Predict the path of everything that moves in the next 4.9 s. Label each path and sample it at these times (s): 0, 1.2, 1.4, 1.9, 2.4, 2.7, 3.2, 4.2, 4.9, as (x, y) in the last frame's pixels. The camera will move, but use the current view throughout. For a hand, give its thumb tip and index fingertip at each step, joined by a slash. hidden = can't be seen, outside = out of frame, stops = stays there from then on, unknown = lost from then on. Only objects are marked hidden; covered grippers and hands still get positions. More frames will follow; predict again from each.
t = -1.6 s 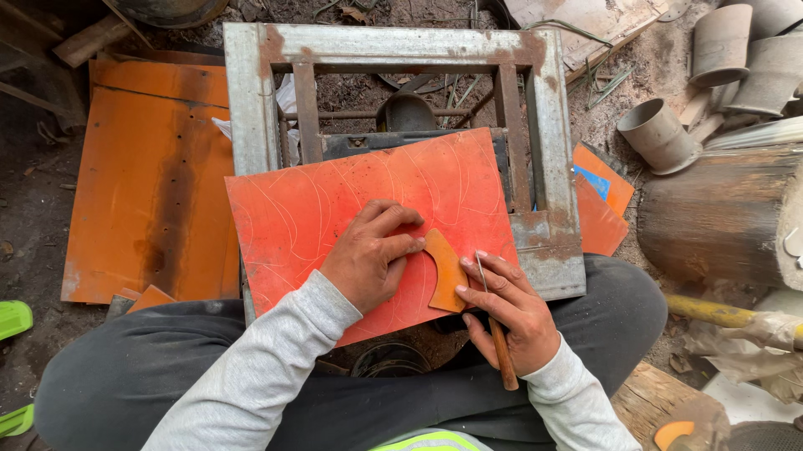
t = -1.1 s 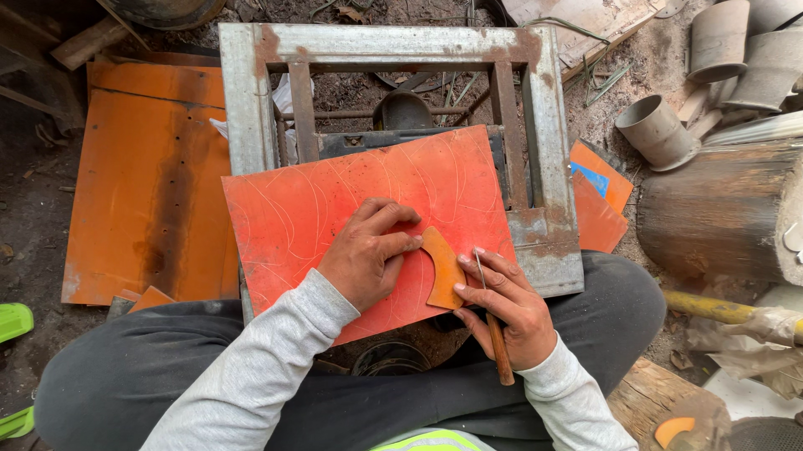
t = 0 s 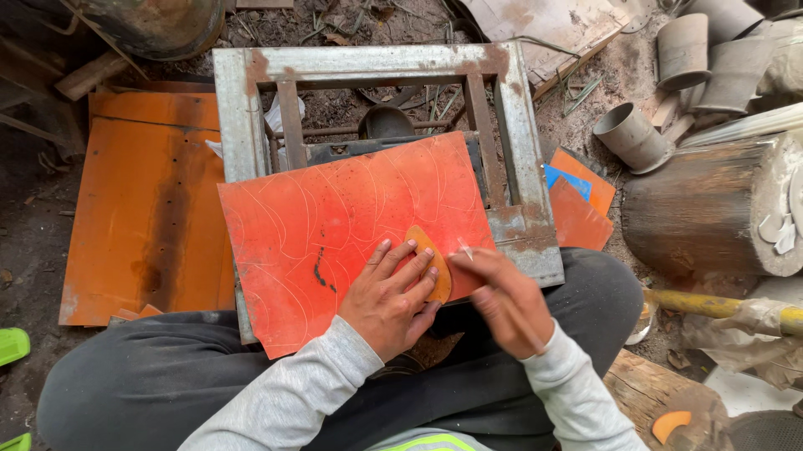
small curved orange template: (433, 262) (433, 261) (434, 261) (435, 266) (435, 265) (434, 265) (434, 259) hidden (420, 249)
wooden-handled scribe: (508, 311) (491, 237) (491, 234) (483, 255) (525, 375) (495, 365) (499, 354) (412, 176) (539, 177)
right hand: (473, 287)/(462, 260) (459, 229)/(447, 228) (457, 228)/(445, 226) (453, 240)/(441, 239) (491, 354)/(471, 353) (465, 343)/(452, 338) (477, 326)/(468, 324) (397, 211)/(401, 218) (491, 205)/(482, 217)

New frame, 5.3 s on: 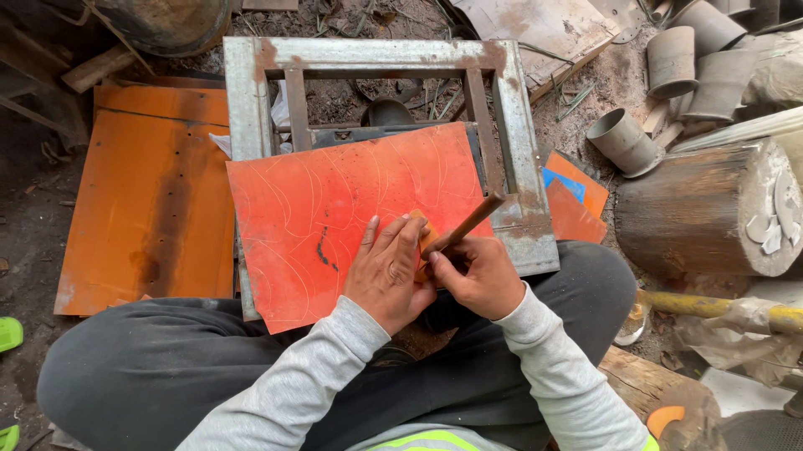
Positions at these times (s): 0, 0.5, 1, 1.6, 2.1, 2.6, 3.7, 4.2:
red metal sheet with scribed outlines: (361, 223) (361, 223) (361, 223) (361, 223) (361, 223) (368, 220) (346, 223) (343, 216)
small curved orange template: (427, 238) (422, 230) (417, 221) (422, 235) (424, 231) (437, 257) (417, 252) (452, 247)
wooden-handled scribe: (459, 231) (442, 227) (444, 259) (460, 282) (443, 301) (532, 269) (520, 275) (483, 292)
left hand: (427, 279)/(421, 218) (427, 282)/(410, 206) (424, 286)/(404, 205) (427, 277)/(410, 200) (424, 270)/(407, 197) (418, 257)/(437, 228) (400, 261)/(396, 252) (400, 216)/(409, 203)
right hand: (436, 255)/(429, 251) (422, 259)/(420, 253) (424, 249)/(413, 231) (432, 257)/(430, 245) (427, 266)/(430, 256) (495, 243)/(491, 239) (484, 259)/(483, 241) (443, 293)/(461, 244)

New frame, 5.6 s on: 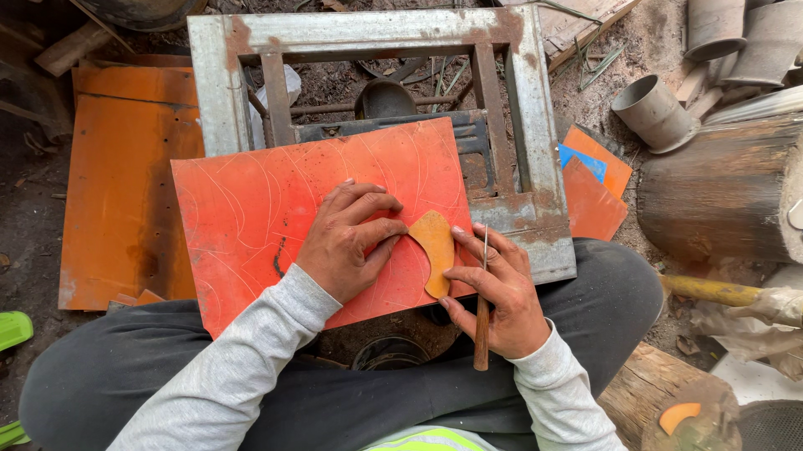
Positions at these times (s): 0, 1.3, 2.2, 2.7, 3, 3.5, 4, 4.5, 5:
wooden-handled scribe: (483, 309) hidden (483, 309) (517, 225) (514, 216) (521, 342) (491, 357) (581, 368) (461, 163)
left hand: (393, 241)/(401, 228) (383, 240)/(401, 230) (405, 265)/(422, 241) (433, 287)/(433, 260) (434, 291)/(435, 262) (435, 290)/(434, 264) (437, 274)/(433, 257) (433, 275)/(431, 255) (442, 284)/(434, 263)

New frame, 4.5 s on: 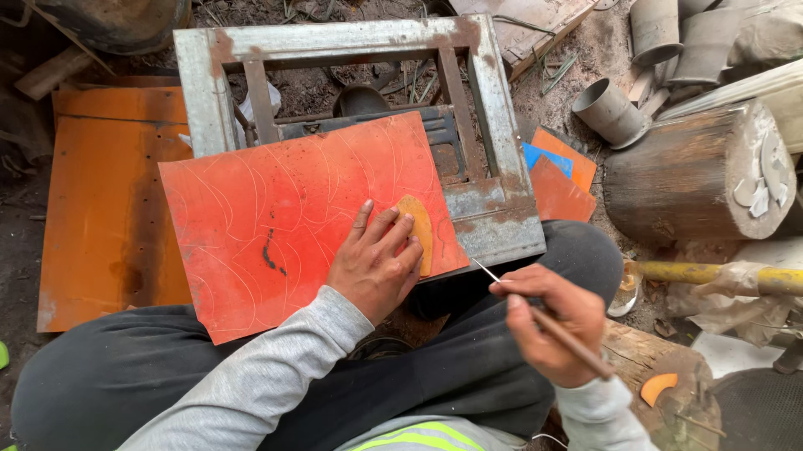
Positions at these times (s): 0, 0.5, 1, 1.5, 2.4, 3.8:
small curved orange template: (419, 233) (413, 224) (409, 219) (410, 225) (415, 230) (416, 305)
wooden-handled scribe: (552, 326) (431, 152) (419, 150) (470, 123) (444, 205) (491, 290)
left hand: (414, 259)/(411, 241) (422, 266)/(414, 248) (422, 262)/(411, 247) (417, 265)/(415, 243) (418, 275)/(389, 205) (406, 321)/(399, 303)
right hand: (504, 290)/(499, 281) (399, 170)/(408, 181) (388, 169)/(401, 182) (443, 141)/(462, 150) (417, 231)/(429, 234) (453, 269)/(446, 250)

